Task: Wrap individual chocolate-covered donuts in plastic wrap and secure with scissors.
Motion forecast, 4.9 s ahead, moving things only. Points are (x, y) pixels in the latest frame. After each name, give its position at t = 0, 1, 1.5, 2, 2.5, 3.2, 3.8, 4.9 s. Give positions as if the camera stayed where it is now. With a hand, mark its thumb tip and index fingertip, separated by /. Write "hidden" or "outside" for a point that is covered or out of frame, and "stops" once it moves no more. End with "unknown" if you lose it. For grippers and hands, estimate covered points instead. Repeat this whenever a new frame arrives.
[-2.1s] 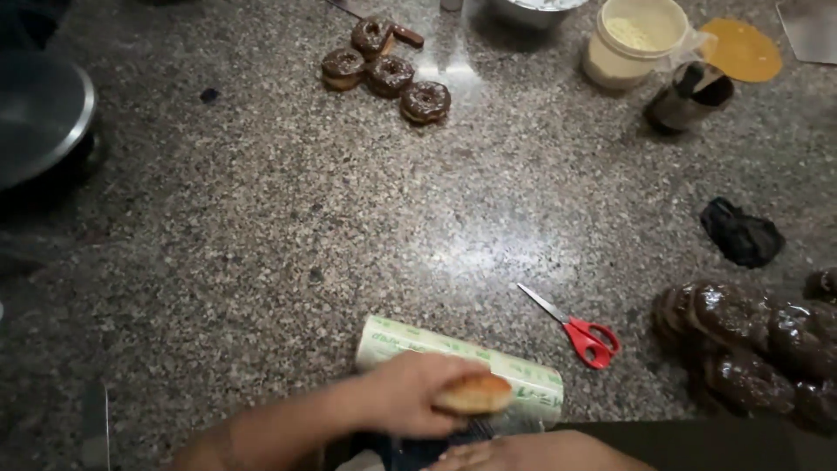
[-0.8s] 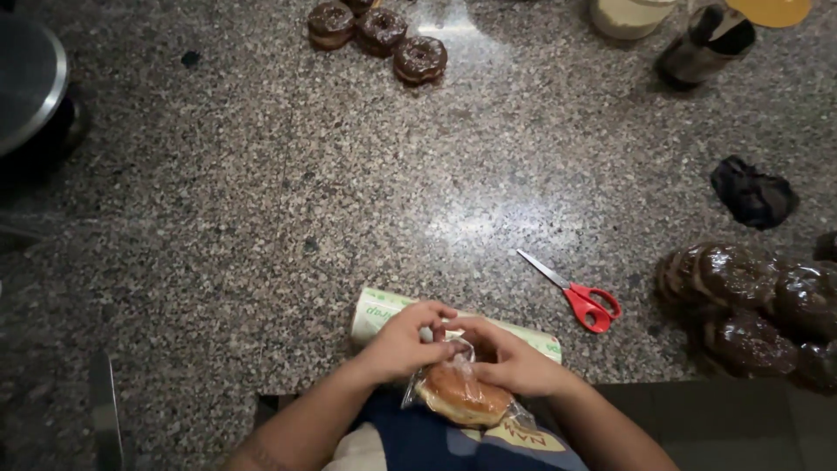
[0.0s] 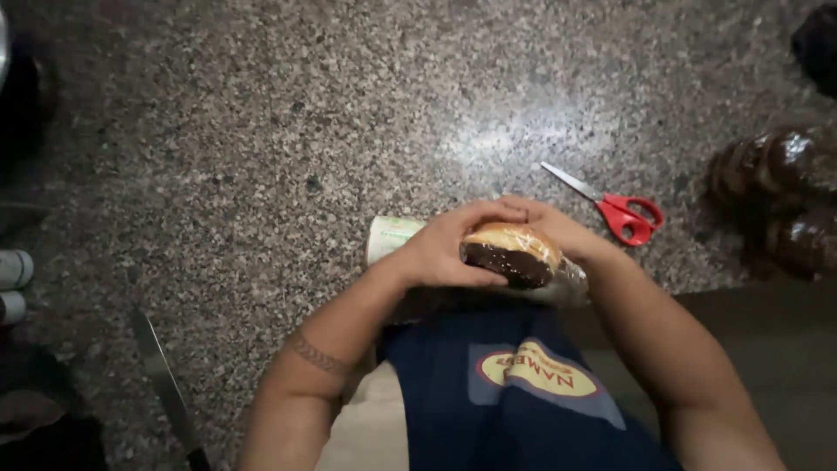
chocolate-covered donut: (511, 255) (493, 232) (504, 265) (504, 278) (495, 247) (488, 267) (519, 217) (527, 222)
left hand: (499, 279)/(518, 215) (483, 264)/(487, 207) (498, 294)/(510, 244) (492, 310)/(514, 259) (490, 276)/(489, 224) (471, 299)/(459, 229) (434, 224)/(434, 203) (457, 216)/(457, 209)
right hand: (500, 227)/(484, 212) (588, 202)/(601, 169) (512, 236)/(504, 202) (496, 258)/(489, 210) (523, 276)/(526, 215) (505, 299)/(483, 239) (528, 254)/(540, 191) (529, 257)/(554, 199)

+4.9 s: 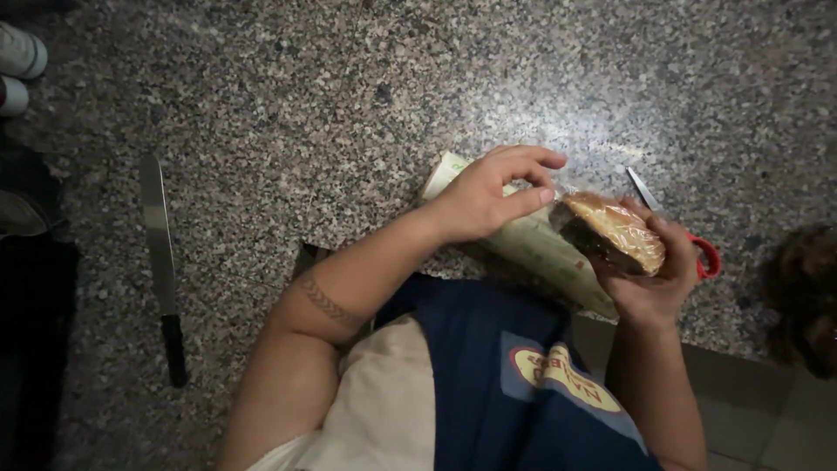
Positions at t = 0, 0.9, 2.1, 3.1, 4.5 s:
chocolate-covered donut: (612, 234) (557, 259) (650, 251) (607, 344) (597, 166)
left hand: (545, 202)/(546, 194) (616, 193)/(612, 188) (571, 284)/(584, 237) (578, 326)/(693, 322) (571, 172)/(593, 160)
right hand: (596, 269)/(653, 222) (558, 297)/(569, 256) (696, 262)/(660, 193) (648, 262)/(590, 224) (588, 232)/(616, 193)

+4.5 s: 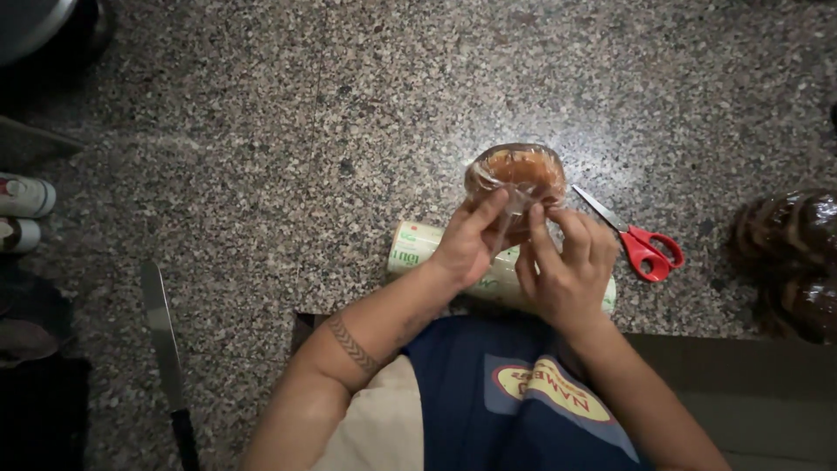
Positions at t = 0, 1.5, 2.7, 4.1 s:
chocolate-covered donut: (518, 187) (524, 175) (518, 163) (580, 269)
red-handled scissors: (630, 237) (611, 234) (594, 245) (651, 202)
left hand: (499, 197)/(518, 183) (523, 204)/(518, 161) (517, 196)/(512, 156) (560, 283)/(575, 236)
right hand: (526, 244)/(533, 206) (671, 269)/(661, 209) (640, 268)/(624, 240) (621, 240)/(604, 208)

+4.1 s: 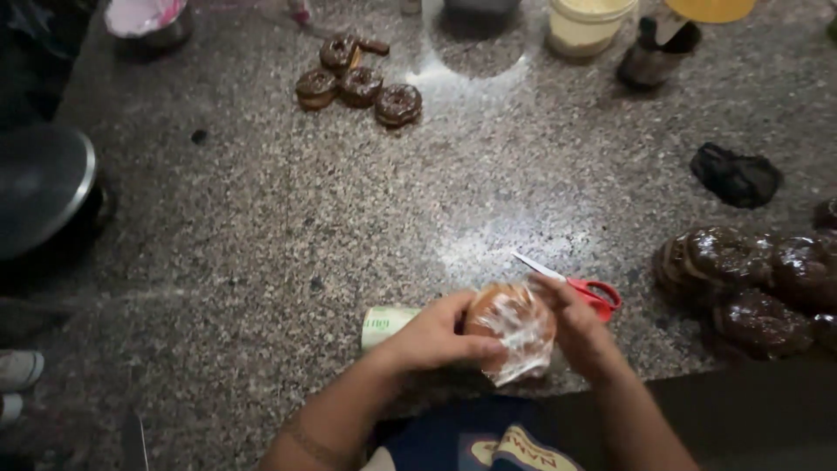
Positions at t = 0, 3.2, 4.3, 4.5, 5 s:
roll of plastic wrap: (432, 335) (432, 335) (432, 335) (453, 302) (449, 296)
left hand: (493, 345)/(502, 304) outside outside (411, 454)/(396, 444) (444, 295)/(438, 283)
right hand: (547, 303)/(532, 280) outside (554, 313)/(546, 289) (503, 272)/(502, 239) (501, 274)/(500, 246)

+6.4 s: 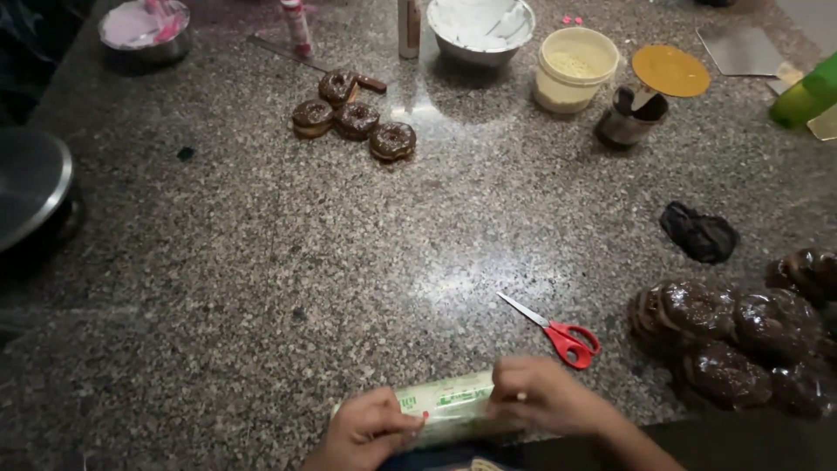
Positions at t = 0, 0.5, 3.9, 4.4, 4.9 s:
roll of plastic wrap: (442, 409) (426, 417) (451, 399) stops
chocolate-covered donut: (313, 118) (313, 118) (330, 118) (326, 116) (368, 222)
left hand: (410, 437)/(418, 423) (405, 467)/(414, 453) (318, 108)/(320, 113) (319, 112)/(316, 115) (347, 219)/(363, 218)
right hand: (495, 420)/(501, 405) (466, 440)/(467, 430) unknown

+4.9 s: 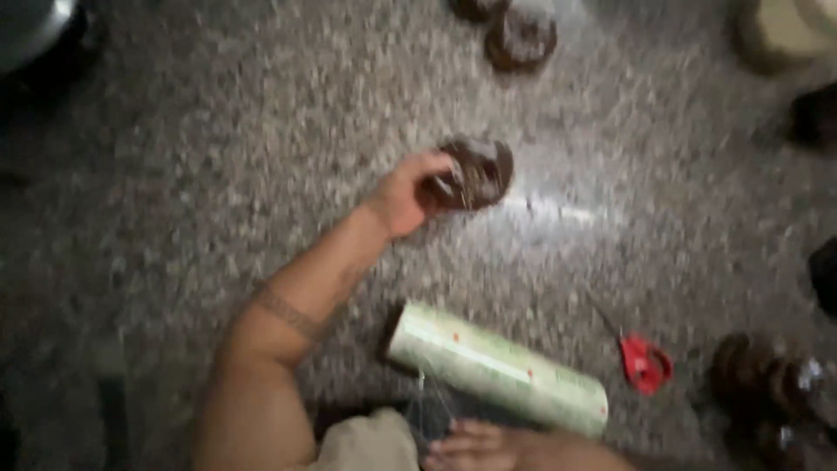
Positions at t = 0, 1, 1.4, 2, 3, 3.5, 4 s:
chocolate-covered donut: (468, 174) outside outside (504, 466) (529, 426) (526, 428) (529, 449)
left hand: (441, 159)/(461, 159) outside (482, 435)/(490, 412) (492, 407)/(487, 368) (517, 453)/(533, 399) (511, 453)/(529, 407) (513, 470)/(540, 430)
right hand: outside outside/(539, 452) (499, 442)/(498, 438) (504, 432)/(496, 424) (584, 455)/(612, 396) (624, 427)/(655, 423) (586, 390)/(600, 389)

